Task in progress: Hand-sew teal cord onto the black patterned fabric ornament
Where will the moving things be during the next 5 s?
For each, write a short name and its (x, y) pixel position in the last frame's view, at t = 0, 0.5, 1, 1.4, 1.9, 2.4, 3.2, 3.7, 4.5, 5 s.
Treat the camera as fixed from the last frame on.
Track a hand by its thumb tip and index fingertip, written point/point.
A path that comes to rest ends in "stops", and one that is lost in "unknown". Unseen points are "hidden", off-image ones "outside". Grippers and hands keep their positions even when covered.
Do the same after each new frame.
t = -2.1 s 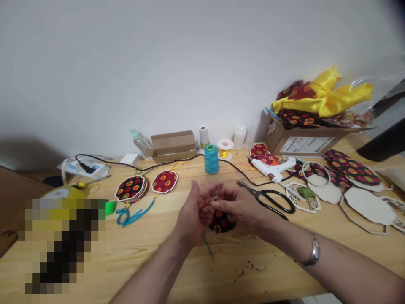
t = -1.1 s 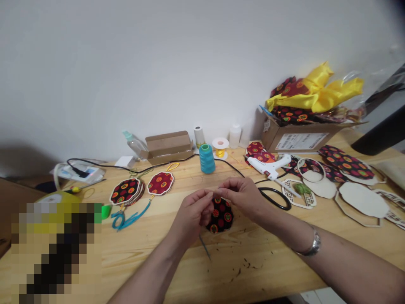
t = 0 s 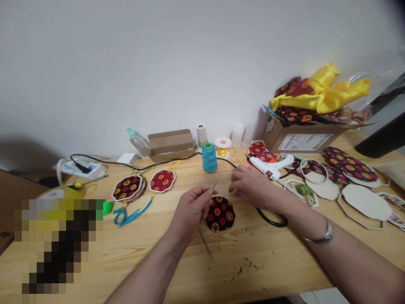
thin teal cord: (202, 236) (202, 235) (203, 236) (205, 234) (205, 230) (202, 230) (202, 226) (204, 226) (207, 230) (208, 230)
left hand: (214, 189)/(216, 193) (215, 189)/(219, 194) (222, 196)/(227, 198) (217, 193)/(222, 196) (214, 191)/(219, 193) (203, 188)/(207, 189) (199, 184)/(204, 185) (200, 183)/(204, 184) (208, 189)/(212, 190) (213, 190)/(218, 193)
right hand: (234, 192)/(230, 193) (230, 190)/(231, 196) (227, 193)/(227, 196) (229, 185)/(220, 177) (218, 183)/(216, 191) (202, 145)/(203, 151) (244, 70)/(244, 55) (242, 196)/(246, 203) (218, 189)/(215, 182) (221, 185)/(220, 188)

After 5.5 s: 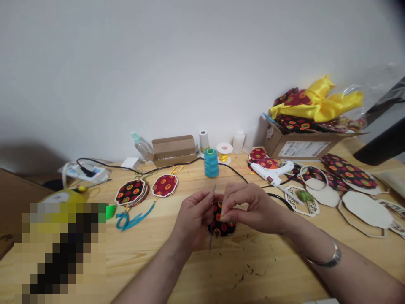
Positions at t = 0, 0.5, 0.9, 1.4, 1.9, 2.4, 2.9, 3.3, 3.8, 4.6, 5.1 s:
thin teal cord: (211, 234) (211, 233) (211, 234) (211, 235) (211, 237) (224, 193) (230, 190) (225, 208) (217, 211) (215, 233) (212, 242)
left hand: (215, 193)/(221, 197) (219, 197)/(223, 205) (220, 198)/(223, 206) (218, 196)/(222, 201) (221, 199)/(225, 203) (223, 200)/(227, 203) (211, 192)/(212, 190) (219, 195)/(231, 212) (219, 195)/(225, 202) (218, 196)/(221, 200) (220, 198)/(223, 206)
right hand: (223, 215)/(224, 220) (224, 194)/(224, 198) (224, 192)/(226, 197) (225, 181)/(221, 192) (219, 196)/(220, 198) (230, 178)/(228, 184) (240, 170)/(239, 177) (227, 191)/(229, 198) (224, 232)/(222, 240) (227, 286)/(227, 294) (229, 280)/(229, 280)

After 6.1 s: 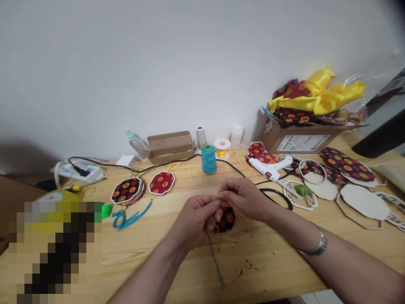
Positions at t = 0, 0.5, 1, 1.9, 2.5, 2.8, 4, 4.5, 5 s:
thin teal cord: (213, 251) (212, 249) (209, 246) (204, 245) (200, 237) (200, 235) (187, 214) (195, 226) (205, 190)
black scissors: (267, 194) (267, 194) (267, 194) (258, 187) (250, 185) (254, 185) (291, 175) (257, 193) (247, 209)
left hand: (223, 199)/(227, 206) (222, 197)/(225, 205) (212, 192)/(215, 196) (207, 189)/(210, 193) (199, 184)/(202, 188) (200, 184)/(202, 189) (172, 174)/(175, 176) (198, 183)/(202, 187) (205, 188)/(210, 193)
right hand: (220, 194)/(220, 200) (221, 187)/(222, 193) (263, 192)/(267, 193) (256, 185)/(261, 187) (250, 196)/(247, 192) (254, 199)/(249, 202) (278, 178)/(292, 179) (262, 190)/(249, 208) (242, 208)/(243, 229)

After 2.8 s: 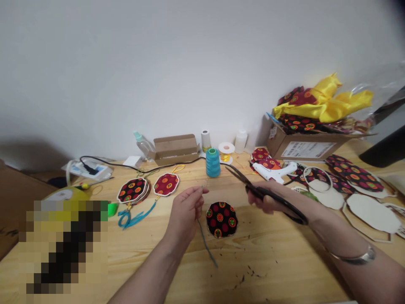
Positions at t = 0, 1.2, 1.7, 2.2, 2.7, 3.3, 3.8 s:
thin teal cord: (204, 238) (191, 216) (200, 229) (209, 193) (212, 195) (211, 194) (198, 226)
black scissors: (259, 191) (296, 182) (263, 199) (252, 214) (252, 214) stops
left hand: (204, 187)/(206, 192) (178, 177)/(180, 178) (203, 186)/(206, 190) (210, 192)/(214, 197) (214, 194)/(218, 201) (212, 193)/(218, 199) (203, 187)/(208, 192)
right hand: (259, 204)/(253, 207) (283, 185)/(297, 186) (267, 196)/(253, 214) (247, 213)/(246, 235) (246, 215)/(243, 231) (242, 218)/(250, 232) (250, 223)/(262, 229)

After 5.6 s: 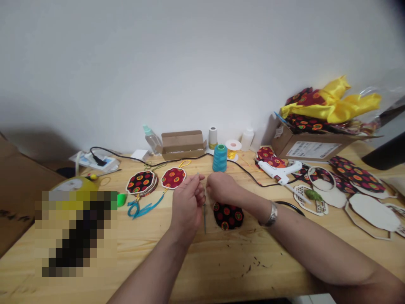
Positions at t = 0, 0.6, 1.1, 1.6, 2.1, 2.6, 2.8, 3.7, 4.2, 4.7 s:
thin teal cord: (205, 213) (219, 179) (223, 185) (212, 212) (228, 189) (226, 189) (226, 188) (217, 184) (227, 192) (229, 192)
left hand: (201, 175)/(204, 178) (217, 180)/(218, 184) (223, 186)/(228, 190) (214, 180)/(216, 182) (226, 190)/(232, 195) (227, 190)/(233, 193) (228, 190)/(233, 196) (219, 182)/(223, 185) (230, 190)/(234, 196) (232, 192)/(232, 203)
right hand: (211, 187)/(213, 193) (228, 176)/(232, 183) (228, 178)/(231, 184) (243, 175)/(248, 183) (233, 186)/(230, 190) (237, 177)/(232, 185) (233, 187)/(230, 187) (241, 231)/(244, 230) (230, 194)/(231, 194) (230, 190)/(233, 193)

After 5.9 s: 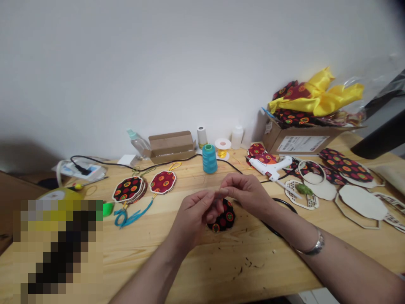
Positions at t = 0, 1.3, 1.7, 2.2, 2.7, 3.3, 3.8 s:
thin teal cord: (215, 193) (219, 194) (218, 195) (222, 191) (229, 188) (229, 196) (208, 220)
left hand: (216, 193)/(225, 201) (220, 194)/(221, 204) (220, 195)/(221, 204) (221, 195)/(224, 202) (216, 195)/(222, 196) (225, 197)/(237, 208) unknown
right hand: (219, 190)/(223, 194) (219, 196)/(214, 191) (219, 196)/(215, 192) (225, 181)/(225, 186) (245, 160)/(249, 169) (234, 173)/(237, 178) (222, 224)/(216, 232)

